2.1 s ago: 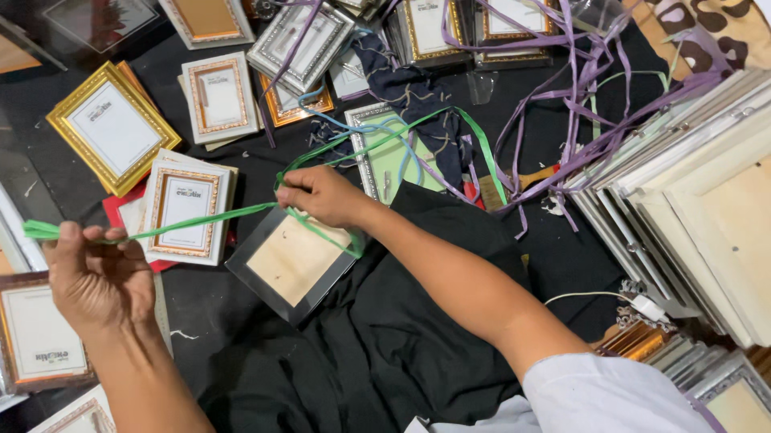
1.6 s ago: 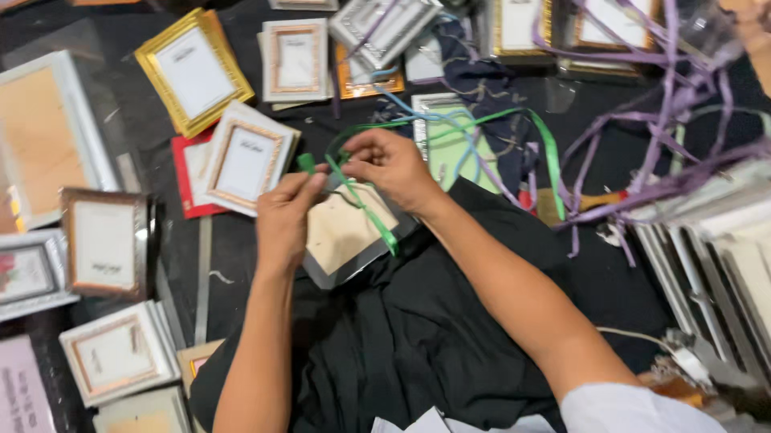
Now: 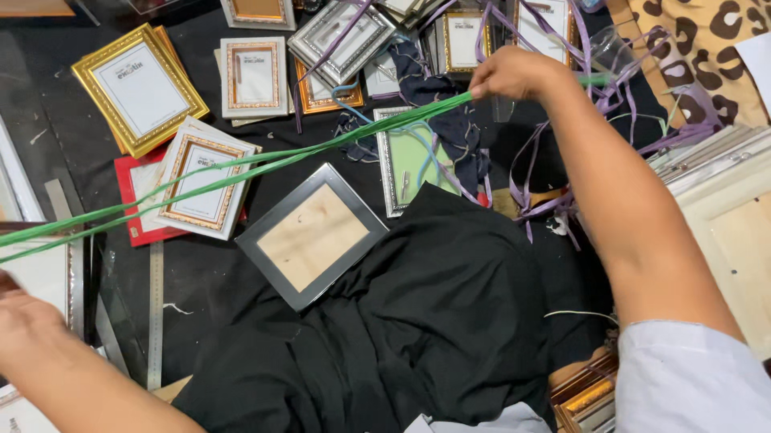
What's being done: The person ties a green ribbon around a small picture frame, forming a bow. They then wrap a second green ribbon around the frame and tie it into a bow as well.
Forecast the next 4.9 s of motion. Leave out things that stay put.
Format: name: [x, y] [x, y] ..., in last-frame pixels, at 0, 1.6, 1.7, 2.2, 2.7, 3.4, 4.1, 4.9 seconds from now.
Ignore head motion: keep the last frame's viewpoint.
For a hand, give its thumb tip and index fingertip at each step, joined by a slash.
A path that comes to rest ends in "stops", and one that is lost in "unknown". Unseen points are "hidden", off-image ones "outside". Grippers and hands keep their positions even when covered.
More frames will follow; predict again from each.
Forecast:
bright green ribbon: [325, 147] [335, 70] stops
pale green ribbon: [632, 118] hidden [294, 143] [208, 187] [240, 163] [295, 164] [352, 173] [331, 150]
left hand: [1, 277]/[3, 276] [244, 163]/[291, 151] [238, 172]/[288, 150] outside/[32, 199] outside [192, 221]/[200, 232] [267, 217]/[273, 225] [260, 231]/[255, 247]
right hand: [474, 89]/[474, 92] [369, 20]/outside [319, 132]/[307, 115] [353, 131]/[353, 139] [532, 62]/[523, 50] [358, 129]/[360, 134] [285, 214]/[271, 199] [331, 181]/[346, 187]

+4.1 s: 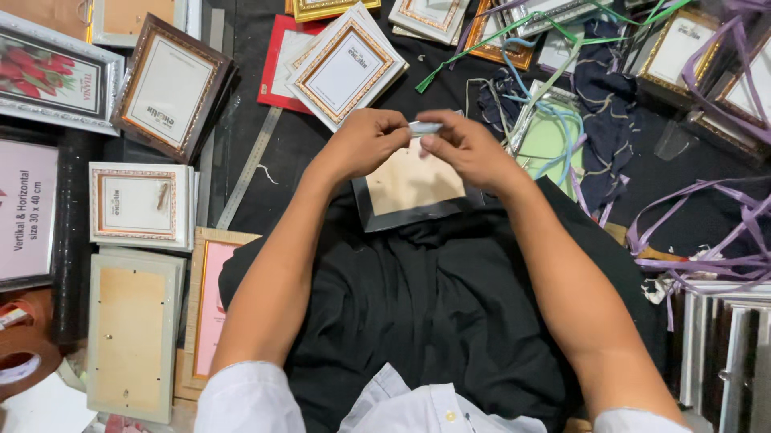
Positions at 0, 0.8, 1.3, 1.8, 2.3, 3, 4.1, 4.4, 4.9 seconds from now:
pale green ribbon: [512, 132] [475, 102] [487, 101] [509, 83] [487, 165] [484, 182] [473, 203] [493, 177] [424, 139]
stack of black picture frames: [416, 178] [407, 174] [422, 160] [441, 134] [439, 151] [435, 150] [429, 132] [420, 168] [450, 180]
left hand: [410, 134]/[407, 144] [374, 146]/[357, 159] [376, 124]/[365, 133] [400, 143]/[389, 114] [393, 171]/[369, 138] [390, 132]/[373, 129] [393, 140]/[367, 134] [391, 187]/[372, 164] [413, 197]/[406, 151]
right hand: [423, 140]/[416, 119] [460, 132]/[467, 145] [496, 125]/[493, 134] [536, 98]/[514, 97] [524, 108]/[508, 106] [529, 113]/[506, 111] [525, 85]/[506, 101] [544, 91]/[535, 93] [436, 165]/[432, 150]

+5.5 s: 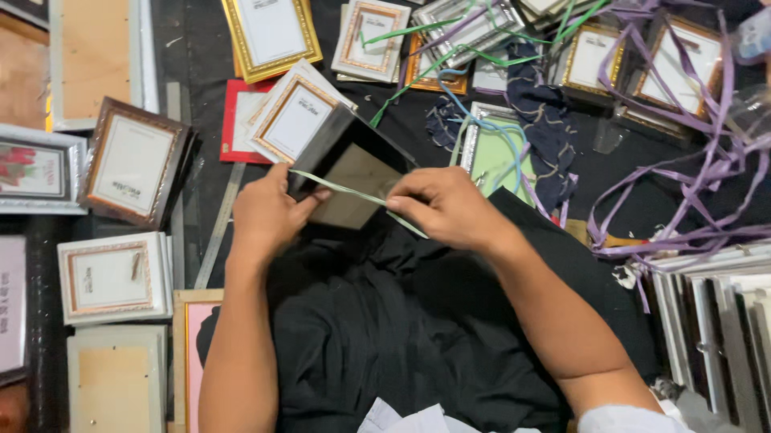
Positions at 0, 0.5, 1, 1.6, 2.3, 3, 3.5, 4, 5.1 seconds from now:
pale green ribbon: [361, 196] [335, 217] [396, 214] [381, 221] [373, 208] [384, 175] [396, 204] [376, 204] [371, 149]
stack of black picture frames: [355, 180] [333, 184] [416, 213] [386, 215] [374, 208] [373, 180] [375, 189] [373, 182] [365, 182]
left hand: [329, 195]/[296, 185] [275, 210]/[259, 179] [377, 222]/[378, 216] [363, 223]/[365, 222] [375, 216]/[373, 187] [386, 225]/[390, 221] [392, 237]/[394, 234] [380, 206]/[373, 204] [353, 206]/[344, 220]
right hand: [392, 201]/[388, 202] [429, 194]/[426, 194] [413, 167]/[417, 173] [408, 237]/[401, 206] [404, 216]/[397, 189] [414, 224]/[405, 208] [410, 239]/[409, 219] [380, 220]/[381, 209] [395, 152]/[400, 161]

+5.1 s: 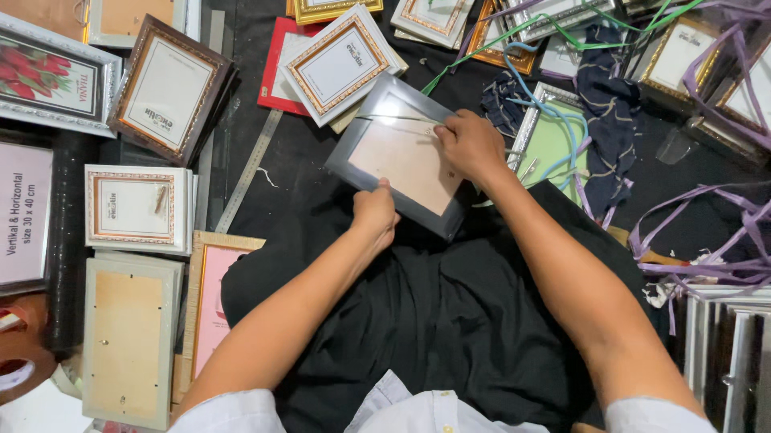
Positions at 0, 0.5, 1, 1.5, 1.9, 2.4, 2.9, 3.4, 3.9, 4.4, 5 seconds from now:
pale green ribbon: [416, 120] [417, 131] [426, 135] [430, 146] [439, 159] [457, 157] [451, 158] [450, 162] [428, 150] [426, 156] [444, 159]
stack of black picture frames: [406, 156] [423, 158] stops
left hand: [387, 179]/[374, 192] [411, 194]/[405, 209] [433, 157]/[417, 139] [433, 160]/[436, 135] [422, 164]/[418, 168] [435, 145]/[441, 153] [437, 152]/[429, 163] [426, 149]/[430, 161] [423, 143]/[424, 154] [412, 161]/[409, 162] [422, 149]/[430, 153]
right hand: [441, 128]/[443, 138] [434, 126]/[436, 127] [438, 137]/[438, 135] [435, 156]/[439, 155] [466, 147]/[471, 146] [478, 150]/[495, 156] [528, 101]/[545, 113] [528, 126]/[532, 90] [434, 142]/[436, 141] [452, 134]/[460, 134] [460, 155]/[466, 156]

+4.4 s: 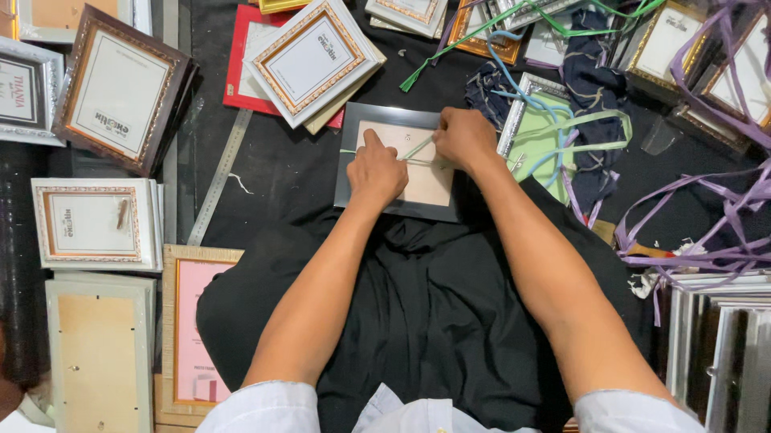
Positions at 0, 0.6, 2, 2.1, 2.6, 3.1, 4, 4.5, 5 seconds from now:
pale green ribbon: [410, 156] [429, 159] [432, 158] [436, 158] [407, 157] [408, 155] [414, 157] [412, 157] [415, 164]
left hand: [396, 163]/[392, 163] [406, 150]/[414, 153] [420, 147]/[420, 163] [430, 147]/[429, 163] [362, 136]/[374, 146] [375, 146]/[371, 157] [364, 228]/[399, 154] [364, 220]/[399, 157] [365, 218]/[400, 161]
right hand: [437, 132]/[444, 131] [445, 154]/[451, 154] [455, 139]/[461, 135] [440, 146]/[444, 142] [434, 148]/[440, 150] [440, 137]/[453, 141] [450, 137]/[459, 141] [467, 108]/[473, 111] [460, 103]/[461, 112]

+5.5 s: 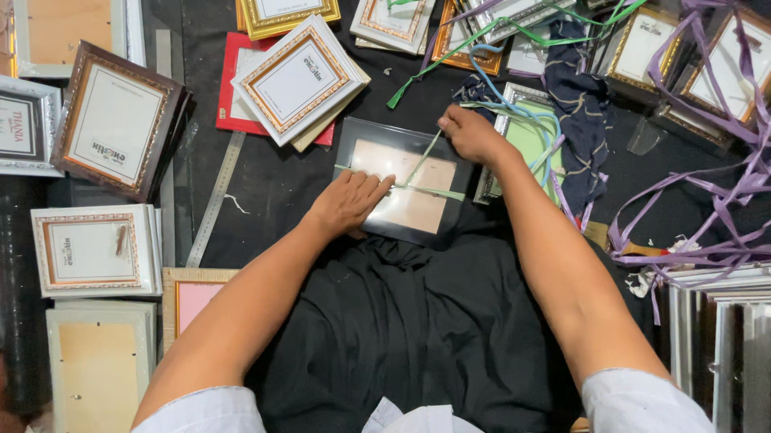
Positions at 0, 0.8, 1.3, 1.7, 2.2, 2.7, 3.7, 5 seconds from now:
pale green ribbon: [404, 185] [385, 157] [382, 158] [392, 157] [413, 161] [410, 161] [404, 161] [402, 167]
stack of black picture frames: [400, 184] [393, 164] [391, 157] [400, 159] [412, 167] [407, 165] [400, 165] [400, 165]
left hand: [356, 234]/[390, 177] [353, 232]/[371, 159] [364, 228]/[370, 157] [373, 230]/[377, 154] [387, 232]/[397, 160] [389, 227]/[397, 159] [414, 212]/[416, 205] [394, 182]/[387, 163]
right hand: [442, 120]/[446, 130] [413, 141]/[411, 152] [406, 164]/[401, 170] [407, 184]/[401, 188] [420, 225]/[416, 230] [412, 227]/[417, 232] [410, 131]/[409, 110] [428, 177]/[432, 180]

